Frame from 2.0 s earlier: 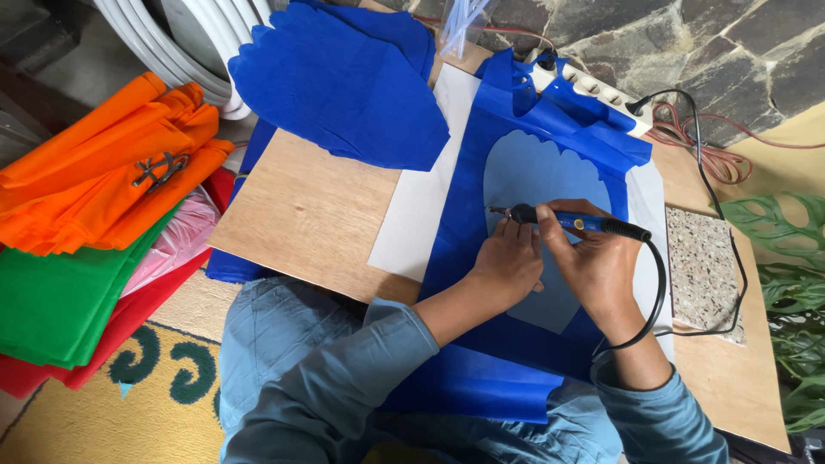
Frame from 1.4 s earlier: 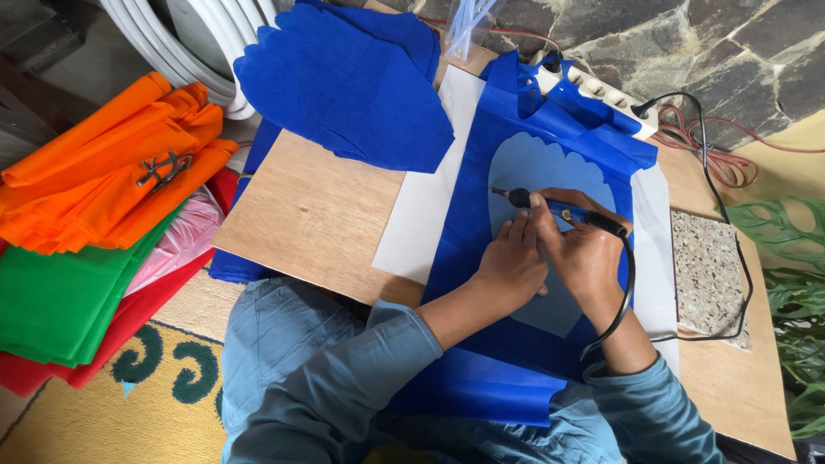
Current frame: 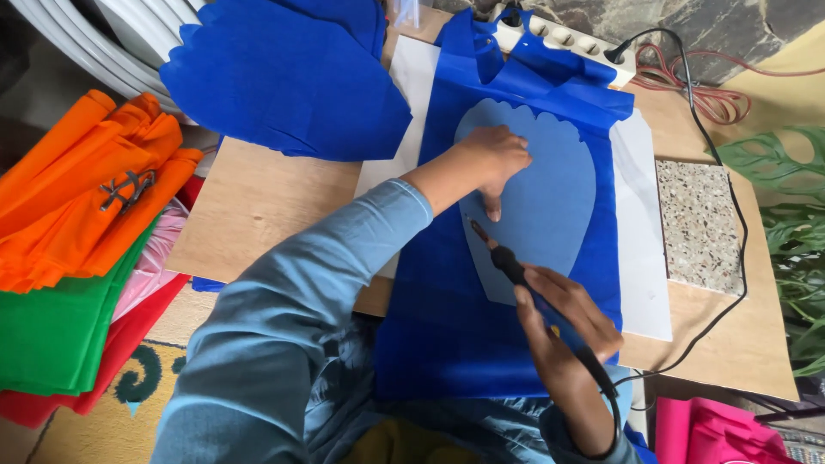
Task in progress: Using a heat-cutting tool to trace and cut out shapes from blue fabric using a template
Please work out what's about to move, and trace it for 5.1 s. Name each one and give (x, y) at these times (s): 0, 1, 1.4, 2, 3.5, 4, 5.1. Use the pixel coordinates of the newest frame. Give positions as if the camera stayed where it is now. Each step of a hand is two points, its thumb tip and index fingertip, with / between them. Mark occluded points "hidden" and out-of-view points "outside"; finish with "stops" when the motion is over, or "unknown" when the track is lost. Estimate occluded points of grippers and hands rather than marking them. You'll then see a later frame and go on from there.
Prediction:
blue and black soldering iron: (539, 303) (500, 259) (495, 264) (498, 281) (525, 350) (539, 363) (502, 264)
left hand: (495, 224)/(516, 170) (489, 201)/(502, 169) (497, 222)/(503, 174) (496, 222)/(506, 170) (491, 234)/(518, 164) (490, 234)/(518, 163) (483, 205)/(508, 170)
right hand: (519, 290)/(524, 276) (478, 236)/(485, 233) (471, 245)/(479, 238) (478, 264)/(487, 259) (506, 331)/(514, 324) (520, 344)/(527, 336) (483, 238)/(489, 238)

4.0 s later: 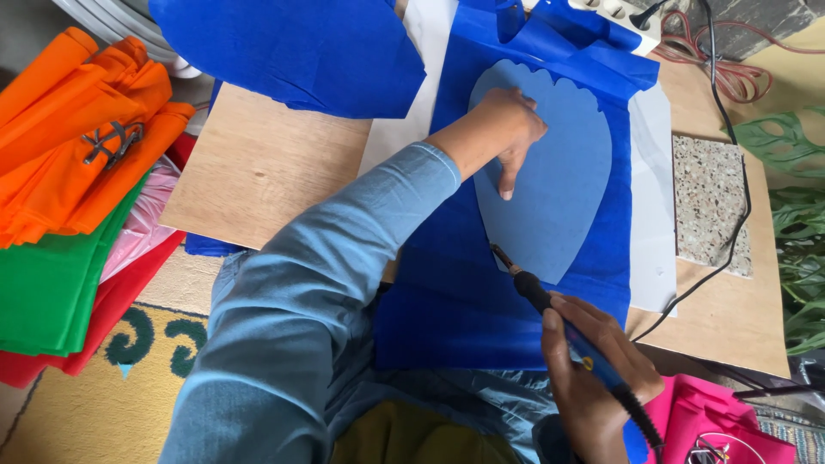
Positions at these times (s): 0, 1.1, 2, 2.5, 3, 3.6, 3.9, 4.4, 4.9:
blue and black soldering iron: (569, 333) (531, 230) (549, 283) (561, 311) (568, 331) (573, 343) (573, 346) (576, 355) (642, 369)
left hand: (508, 203)/(538, 130) (500, 174)/(527, 137) (510, 203)/(537, 133) (511, 215)/(542, 126) (508, 215)/(532, 140) (506, 232)/(537, 145) stops
right hand: (549, 312)/(555, 305) (512, 202)/(517, 202) (530, 260)/(537, 254) (543, 287)/(548, 282) (545, 308)/(556, 301) (552, 320)/(561, 315) (554, 325)/(563, 318) (557, 334)/(564, 329) (632, 349)/(636, 344)

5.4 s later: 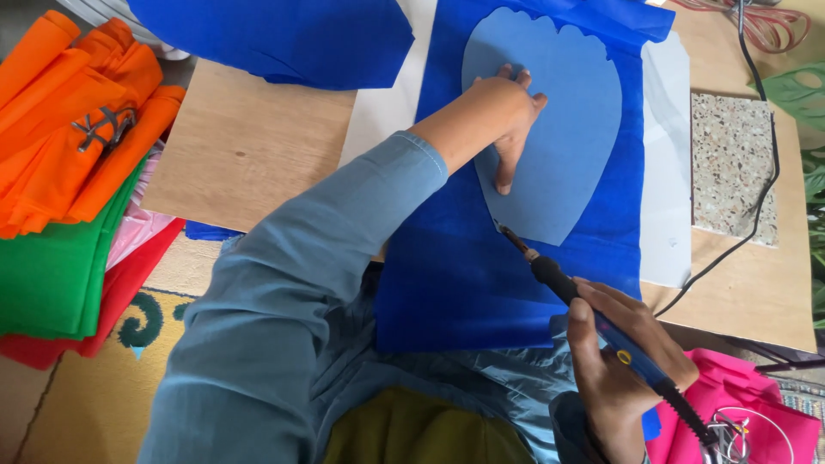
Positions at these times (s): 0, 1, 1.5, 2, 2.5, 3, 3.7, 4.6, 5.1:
blue and black soldering iron: (597, 321) (578, 319) (580, 321) (613, 326) (630, 302) (645, 284) (661, 272) (677, 280) (684, 281)
left hand: (510, 196)/(542, 95) (509, 199)/(546, 99) (504, 199)/(551, 121) (513, 223)/(553, 125) (512, 223)/(550, 125) (513, 225)/(551, 128) (512, 230)/(547, 134) (524, 233)/(547, 134) (526, 235)/(545, 134)
right hand: (573, 297)/(584, 290) (555, 292)/(565, 290) (556, 296)/(564, 294) (592, 303)/(598, 296) (620, 282)/(615, 288) (631, 266)/(623, 268) (646, 253)/(639, 256) (665, 263)/(662, 261) (674, 263)/(672, 264)

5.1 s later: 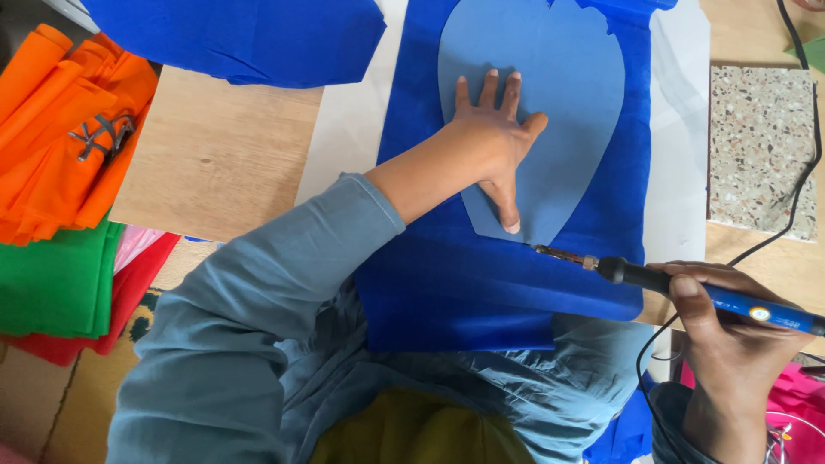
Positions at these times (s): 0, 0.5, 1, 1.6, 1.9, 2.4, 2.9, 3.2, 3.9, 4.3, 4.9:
blue and black soldering iron: (690, 290) (706, 294) (717, 299) (663, 298) (641, 289) (639, 281) (671, 287) (683, 288) (706, 294) (717, 300) (748, 289)
left hand: (509, 238)/(534, 123) (509, 241)/(534, 126) (510, 240)/(537, 123) (507, 231)/(536, 125) (506, 228)/(536, 124) (506, 227)/(536, 122) (504, 230)/(537, 121) (503, 231)/(534, 123) (503, 230)/(533, 124) (504, 230)/(535, 122) (529, 209)/(553, 114)
right hand: (678, 269)/(676, 270) (694, 275)/(687, 276) (707, 280)/(700, 281) (643, 275)/(636, 279) (624, 267)/(618, 271) (622, 261)/(615, 266) (656, 263)/(646, 268) (670, 265)/(663, 267) (699, 273)/(692, 272) (709, 278)/(696, 277) (730, 250)/(729, 252)

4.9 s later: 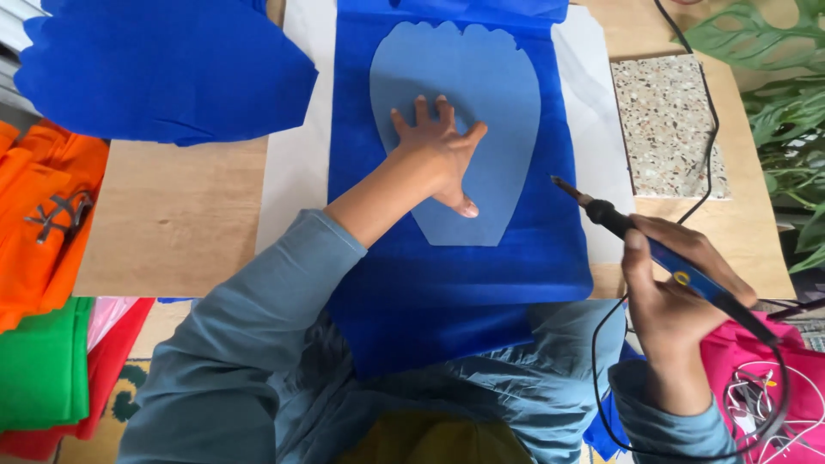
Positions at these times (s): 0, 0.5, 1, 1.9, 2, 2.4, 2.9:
blue and black soldering iron: (659, 254) (620, 226) (602, 217) (553, 293) (548, 296) (544, 322) (535, 341)
left hand: (474, 217)/(479, 130) (474, 223)/(491, 133) (470, 230)/(490, 134) (472, 233)/(486, 131) (468, 230)/(485, 130) (478, 211)/(487, 126) (467, 234)/(484, 133)
right hand: (638, 224)/(639, 225) (592, 200)/(601, 197) (575, 192)/(586, 188) (526, 269)/(535, 264) (522, 274)/(531, 269) (513, 298)/(522, 291) (504, 316)/(514, 309)

